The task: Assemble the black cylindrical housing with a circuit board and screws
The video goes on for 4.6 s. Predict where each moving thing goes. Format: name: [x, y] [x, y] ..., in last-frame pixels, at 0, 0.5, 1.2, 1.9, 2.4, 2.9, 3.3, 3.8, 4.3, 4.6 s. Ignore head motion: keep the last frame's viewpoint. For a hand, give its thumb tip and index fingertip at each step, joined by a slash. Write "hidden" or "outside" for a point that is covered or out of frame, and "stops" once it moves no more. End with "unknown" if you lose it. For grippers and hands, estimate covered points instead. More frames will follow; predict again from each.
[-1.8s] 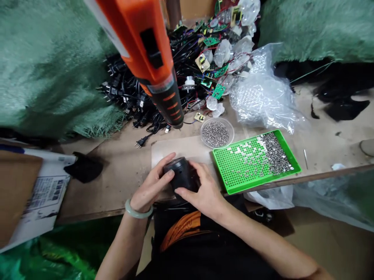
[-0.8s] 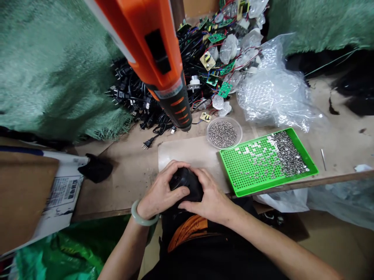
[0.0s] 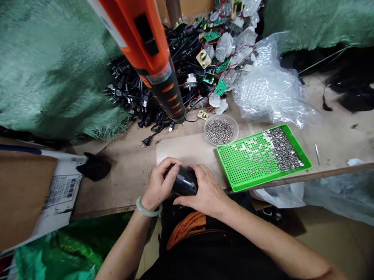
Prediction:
black cylindrical housing: [183, 180] [184, 180] [183, 180] [183, 170] [170, 164] [160, 170] [177, 168] [179, 170] [179, 172] [179, 173]
left hand: [178, 166]/[181, 167] [173, 165]/[177, 166] [166, 166]/[173, 168] [162, 153]/[174, 156] [160, 146]/[168, 156] unknown
right hand: [174, 203]/[186, 170] [178, 201]/[188, 172] [179, 193]/[188, 170] [184, 168]/[188, 166] [176, 141]/[179, 167] [167, 187]/[158, 154] [181, 181]/[178, 153] [188, 183]/[179, 156] stops

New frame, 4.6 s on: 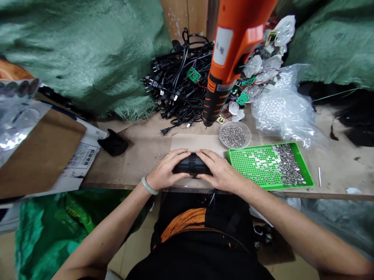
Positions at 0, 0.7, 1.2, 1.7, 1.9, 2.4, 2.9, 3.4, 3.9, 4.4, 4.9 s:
black cylindrical housing: [192, 165] [196, 166] [191, 170] [187, 162] [187, 166] [185, 167] [189, 162] [198, 158] [209, 170] [201, 178] [195, 178]
left hand: [189, 175]/[192, 153] [192, 161]/[194, 154] [184, 157]/[190, 158] [183, 143]/[188, 153] [181, 142]/[186, 153] [165, 141]/[163, 123] [179, 159]/[180, 157] [202, 161]/[195, 151] [218, 180]/[207, 153] [208, 188]/[201, 167] [200, 190]/[194, 167]
right hand: [199, 175]/[195, 152] [203, 163]/[199, 152] [188, 141]/[186, 132] [187, 140]/[190, 144] [185, 146]/[188, 148] [191, 153]/[188, 147] [195, 144]/[195, 147] [210, 162]/[207, 153] [205, 165]/[202, 155] [214, 163]/[208, 163] [218, 160]/[204, 163]

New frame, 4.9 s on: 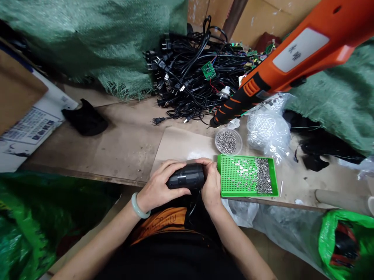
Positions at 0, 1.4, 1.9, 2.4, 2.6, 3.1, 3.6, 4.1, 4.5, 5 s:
black cylindrical housing: [186, 177] [192, 180] [194, 179] [195, 182] [195, 182] [194, 181] [188, 179] [186, 179] [186, 176] [187, 174]
left hand: [189, 190]/[187, 166] [193, 189]/[197, 173] [192, 188]/[199, 175] [189, 189]/[200, 172] [191, 193]/[201, 173] [193, 193]/[203, 173] [188, 188]/[186, 161] [184, 182]/[179, 159] [186, 180]/[180, 165] [188, 176]/[181, 164]
right hand: [214, 163]/[197, 163] [202, 177]/[197, 167] [199, 188]/[196, 169] [203, 178]/[195, 169] [203, 180]/[193, 169] [203, 179]/[195, 169] [199, 191]/[194, 167] [196, 193]/[193, 168] [197, 189]/[194, 167] [210, 165]/[197, 167]

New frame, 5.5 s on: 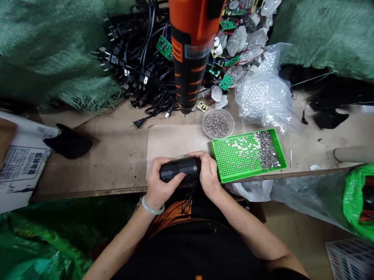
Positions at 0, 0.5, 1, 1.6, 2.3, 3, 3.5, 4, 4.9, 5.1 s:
black cylindrical housing: [180, 170] [178, 171] [169, 156] [168, 157] [168, 161] [186, 165] [183, 162] stops
small silver screw: hidden hidden hidden hidden hidden hidden hidden [209, 133] [183, 150] [183, 152]
left hand: [181, 171]/[171, 162] [179, 170]/[171, 163] [172, 153]/[169, 144] [162, 147]/[158, 138] [161, 151]/[162, 140] [181, 155]/[180, 144] [179, 152]/[178, 140] [177, 152]/[179, 140] stops
right hand: [204, 152]/[188, 158] [201, 152]/[190, 160] [175, 126]/[173, 143] [198, 174]/[196, 178] [205, 147]/[199, 139] unknown

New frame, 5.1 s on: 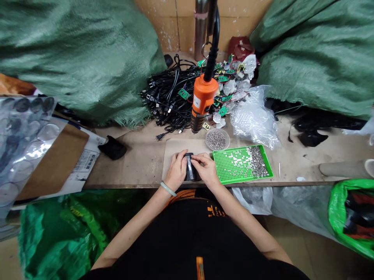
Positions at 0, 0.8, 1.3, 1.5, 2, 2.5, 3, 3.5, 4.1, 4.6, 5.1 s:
small silver screw: hidden hidden hidden hidden hidden hidden hidden hidden [215, 141] [185, 158] hidden
left hand: [185, 158]/[187, 151] [187, 158]/[189, 152] [188, 158]/[190, 152] [189, 158]/[190, 151] [188, 158]/[190, 151] [188, 158]/[189, 151] [188, 158]/[189, 151] [190, 157]/[191, 153] [195, 167]/[183, 152] stops
right hand: [192, 160]/[190, 158] [193, 157]/[194, 159] [220, 142]/[218, 143] [220, 141]/[218, 142] [218, 141]/[216, 142] [198, 169]/[198, 168] [195, 174]/[196, 173] [212, 152]/[210, 152] [216, 143]/[214, 143] [189, 158]/[184, 160] [192, 159]/[185, 160]

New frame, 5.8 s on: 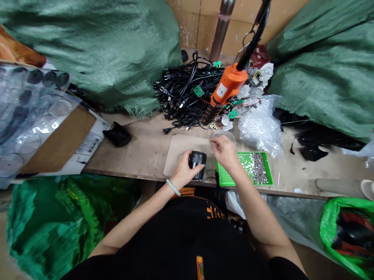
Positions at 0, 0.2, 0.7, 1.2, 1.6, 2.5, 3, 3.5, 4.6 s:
orange electric screwdriver: [226, 91] [226, 91] [226, 91] [226, 91] [226, 91] [226, 91] [228, 96] [249, 145] [234, 152]
small silver screw: hidden hidden hidden [202, 160] [189, 170] hidden hidden hidden hidden
right hand: [214, 145]/[208, 143] [224, 143]/[221, 143] [224, 145]/[222, 146] [204, 159]/[203, 160] [190, 171]/[188, 174] [216, 148]/[218, 144] [200, 108]/[211, 96] [223, 142]/[221, 142] [211, 149]/[214, 151]

